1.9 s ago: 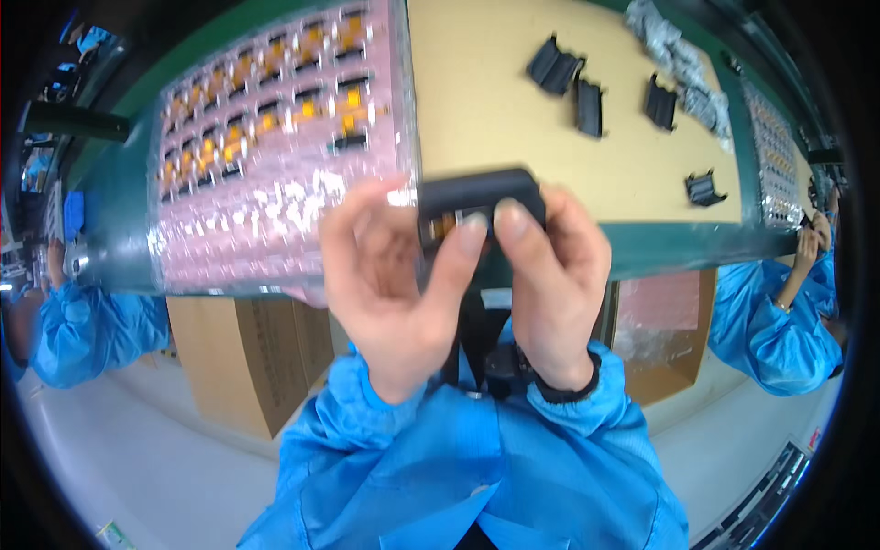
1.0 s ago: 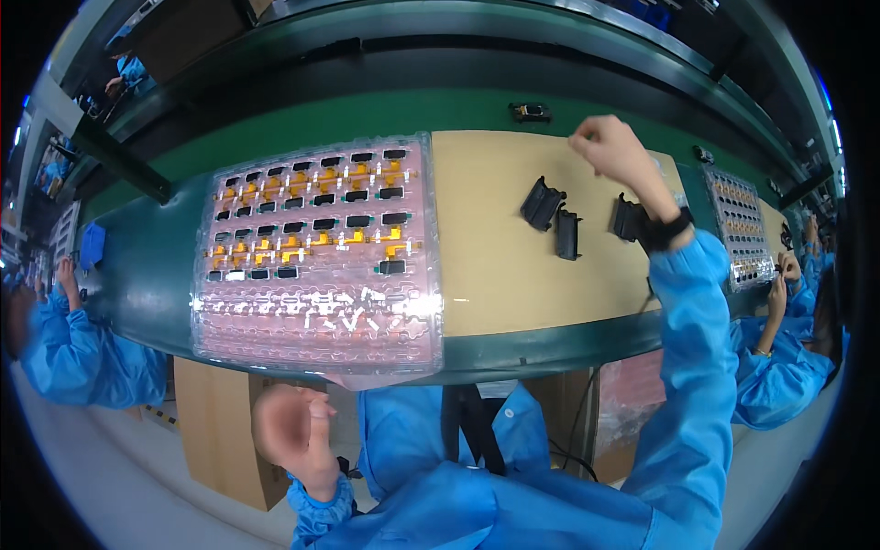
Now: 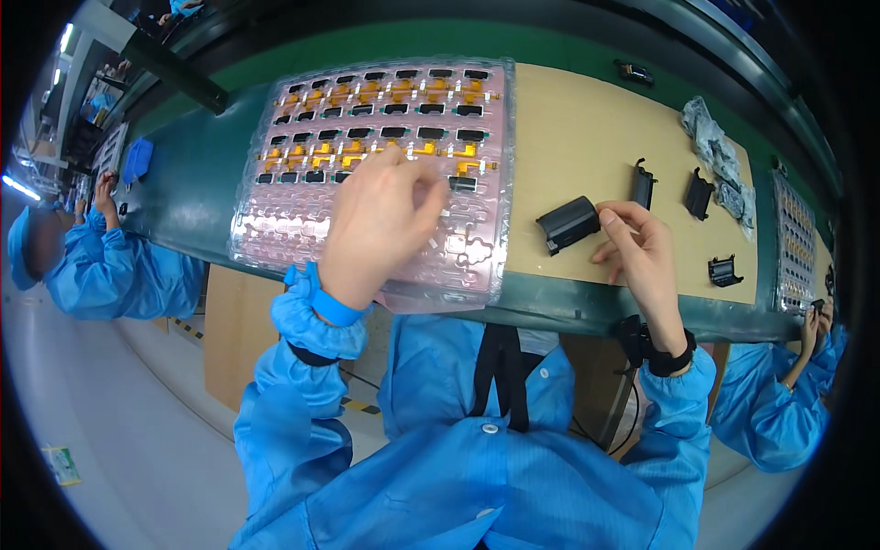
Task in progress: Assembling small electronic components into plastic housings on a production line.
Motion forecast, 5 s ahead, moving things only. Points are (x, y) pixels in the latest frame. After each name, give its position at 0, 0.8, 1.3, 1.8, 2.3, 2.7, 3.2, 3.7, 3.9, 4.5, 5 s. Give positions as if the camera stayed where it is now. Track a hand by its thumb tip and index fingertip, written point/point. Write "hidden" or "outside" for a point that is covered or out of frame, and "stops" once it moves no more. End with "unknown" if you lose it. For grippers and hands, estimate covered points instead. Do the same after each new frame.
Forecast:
black plastic housing: (568, 224) (569, 221) (569, 221) (569, 221) (574, 217) (622, 247) (632, 261) (602, 256) (606, 259) (598, 260) (590, 262)
orange flex cable module with white label: (465, 177) (518, 261) (541, 283) (550, 310) (634, 305) (626, 297) (616, 303) (588, 281) (590, 281) (587, 284) (581, 282)
left hand: (441, 188)/(433, 179) (504, 289)/(512, 279) (518, 293)/(522, 274) (480, 278)/(480, 268) (559, 245)/(556, 222) (594, 260)/(576, 210) (594, 293)/(585, 225) (568, 274)/(525, 201) (570, 276)/(518, 201) (566, 282)/(522, 206) (554, 259)/(513, 199)
right hand: (605, 220)/(598, 219) (536, 253)/(519, 249) (564, 270)/(553, 269) (565, 285)/(549, 294) (649, 292)/(638, 288) (639, 284)/(627, 280) (625, 285)/(618, 280) (602, 289)/(621, 276) (589, 284)/(612, 258) (585, 276)/(585, 254) (623, 261)/(598, 269)

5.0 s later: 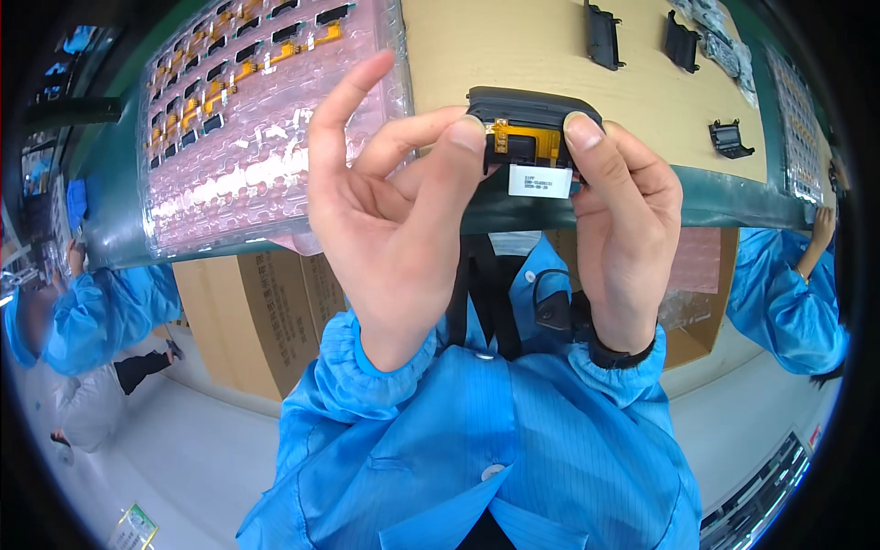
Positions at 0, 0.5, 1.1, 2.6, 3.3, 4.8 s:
black plastic housing: (533, 126) (548, 127) (548, 135) (557, 132) (537, 117) (521, 138)
orange flex cable module with white label: (533, 161) (537, 167) (538, 181) (550, 183) (533, 166) (502, 154)
left hand: (468, 133)/(389, 65) (503, 132)/(400, 63) (454, 155)/(375, 103) (503, 151)/(390, 110) (476, 144)/(435, 74) (411, 202)/(378, 203)
right hand: (592, 119)/(555, 137) (595, 135)/(560, 152) (603, 143)/(570, 171) (613, 156)/(569, 148) (568, 152)/(543, 121) (513, 182)/(538, 172)

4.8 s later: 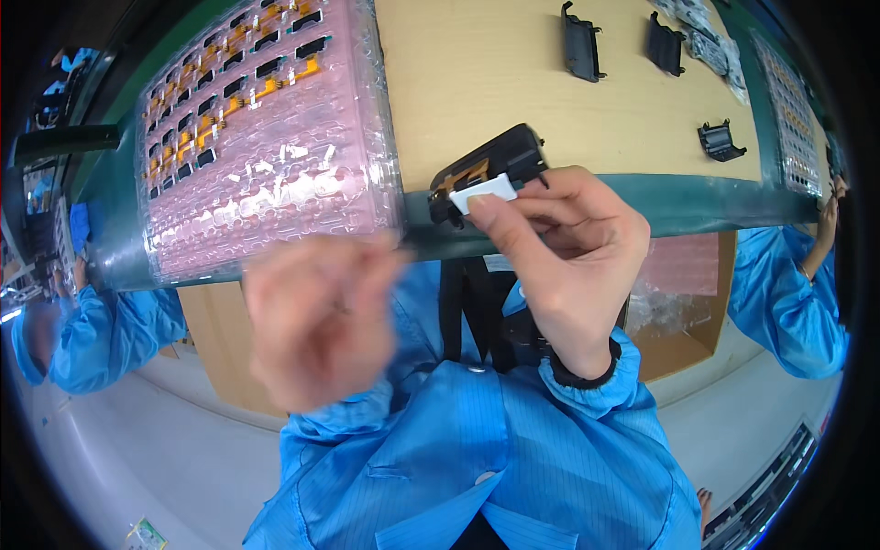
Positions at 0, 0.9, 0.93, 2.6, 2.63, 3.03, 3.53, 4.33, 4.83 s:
black plastic housing: (488, 170) (440, 168) (443, 170) (464, 157) (460, 148) outside outside outside hidden
black plastic housing: (582, 45) (582, 45) (582, 45) (582, 45) (582, 45) (582, 45) (580, 34) (485, 126) (485, 126)
orange flex cable module with white label: (476, 184) (440, 200) (443, 202) (450, 196) (450, 187) hidden hidden hidden hidden
orange flex cable module with white label: (205, 153) (205, 153) (205, 153) (205, 153) (205, 153) (205, 153) (205, 153) (295, 186) (375, 217)
left hand: (387, 237)/(345, 248) (368, 198)/(335, 143) (371, 199)/(337, 143) (460, 216)/(334, 146) (461, 221)/(331, 147) (378, 283)/(279, 209) (243, 218)/(222, 196) (200, 158)/(193, 157) (337, 238)/(344, 209)
right hand: (487, 211)/(513, 199) (487, 214)/(492, 210) (488, 215)/(488, 211) (492, 189)/(498, 178) (491, 187)/(498, 180) outside (577, 58)/(602, 52) (526, 215)/(522, 200) (372, 212)/(361, 179)

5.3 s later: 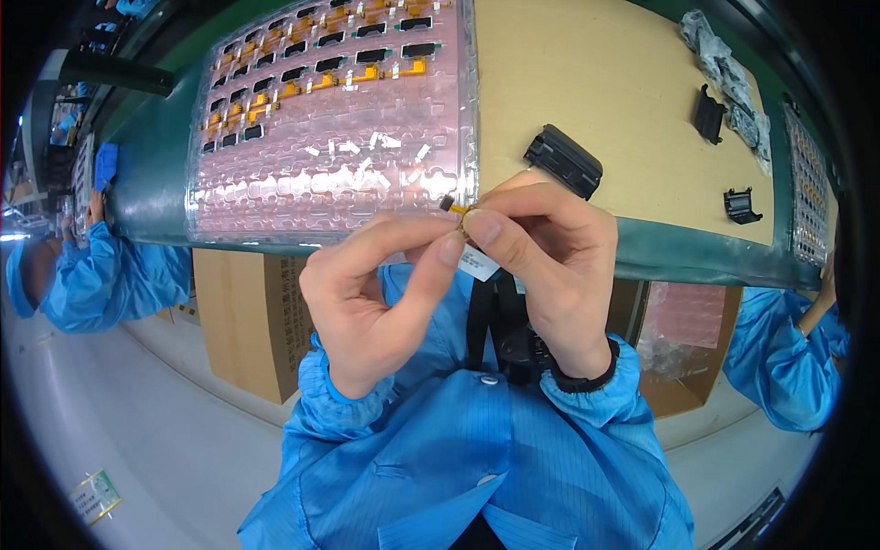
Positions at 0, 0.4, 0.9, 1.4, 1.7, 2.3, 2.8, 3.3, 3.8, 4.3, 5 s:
black plastic housing: (564, 161) (564, 161) (564, 161) (612, 179) (623, 192) (622, 205) (604, 190) (605, 191) (595, 181) (593, 191) (593, 200)
orange flex cable module with white label: (472, 245) (474, 265) (626, 275) (599, 239) (604, 250) (603, 258) (591, 218) (601, 218) (594, 205) (588, 222) (579, 233)
left hand: (450, 247)/(451, 228) (441, 267)/(448, 252) (498, 179)/(502, 145) (577, 212)/(572, 182) (568, 225)/(583, 184) (574, 244)/(587, 204) (567, 226)/(559, 180) (560, 232)/(558, 184) (549, 215)/(549, 173) (558, 189)/(549, 169) (553, 186)/(543, 177)
right hand: (480, 230)/(479, 211) (489, 242)/(470, 234) (630, 265)/(626, 264) (621, 228)/(607, 221) (615, 234)/(607, 228) (615, 232)/(614, 231) (594, 227)/(621, 195) (589, 225)/(604, 194) (587, 212)/(597, 177) (641, 216)/(610, 210) (636, 217)/(610, 232)

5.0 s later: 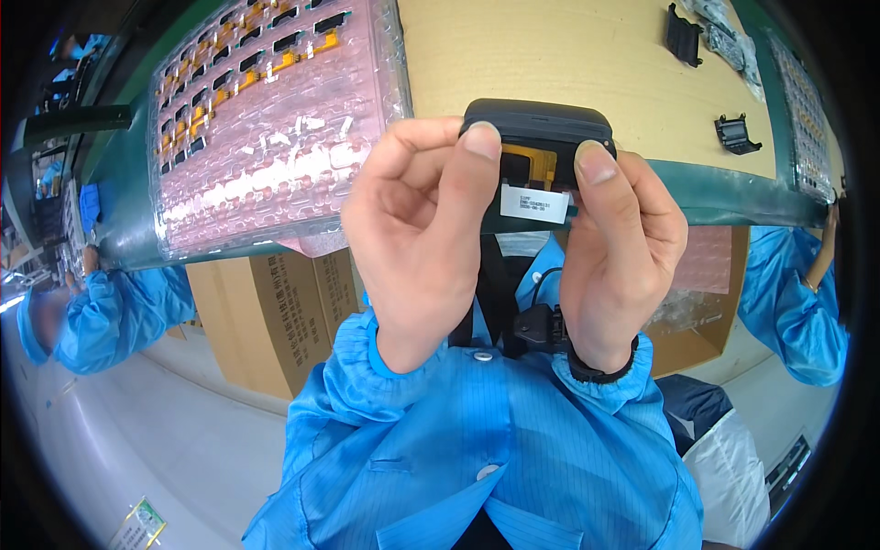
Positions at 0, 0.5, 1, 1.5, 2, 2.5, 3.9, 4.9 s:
black plastic housing: (538, 140) (545, 133) (575, 154) (582, 142) (568, 150) (512, 155) (515, 119) (480, 123)
orange flex cable module with white label: (533, 183) (548, 159) (563, 160) (561, 150) (545, 157) (498, 174) (524, 173) (486, 167)
left hand: (479, 132)/(471, 124) (488, 127)/(476, 114) (506, 185)/(518, 161) (508, 194)/(528, 190) (496, 214)/(515, 202) (418, 154)/(395, 87) (484, 184)/(455, 120) (451, 143)/(416, 88)
right hand: (598, 153)/(569, 176) (550, 190)/(557, 145) (571, 192)/(577, 164) (569, 177)/(586, 165) (553, 184)/(577, 173) (508, 204)/(537, 171) (563, 181)/(575, 168) (525, 135)/(526, 138)

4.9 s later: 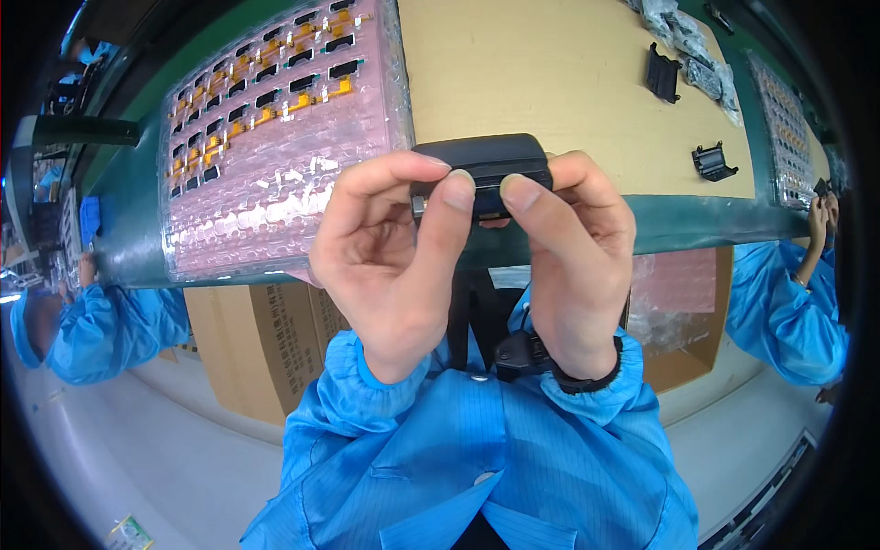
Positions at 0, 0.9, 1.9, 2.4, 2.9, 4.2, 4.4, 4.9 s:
black plastic housing: (483, 173) outside outside stops
orange flex cable module with white label: (487, 209) outside hidden hidden hidden hidden hidden hidden
left hand: (459, 190)/(432, 143) (421, 220)/(338, 138) (608, 285)/(568, 274) (662, 420)/(646, 369) (650, 385)/(647, 327) (691, 397)/(725, 295) (629, 396)/(647, 316) (228, 229)/(211, 203)
right hand: (518, 183)/(519, 185) outside outside unknown

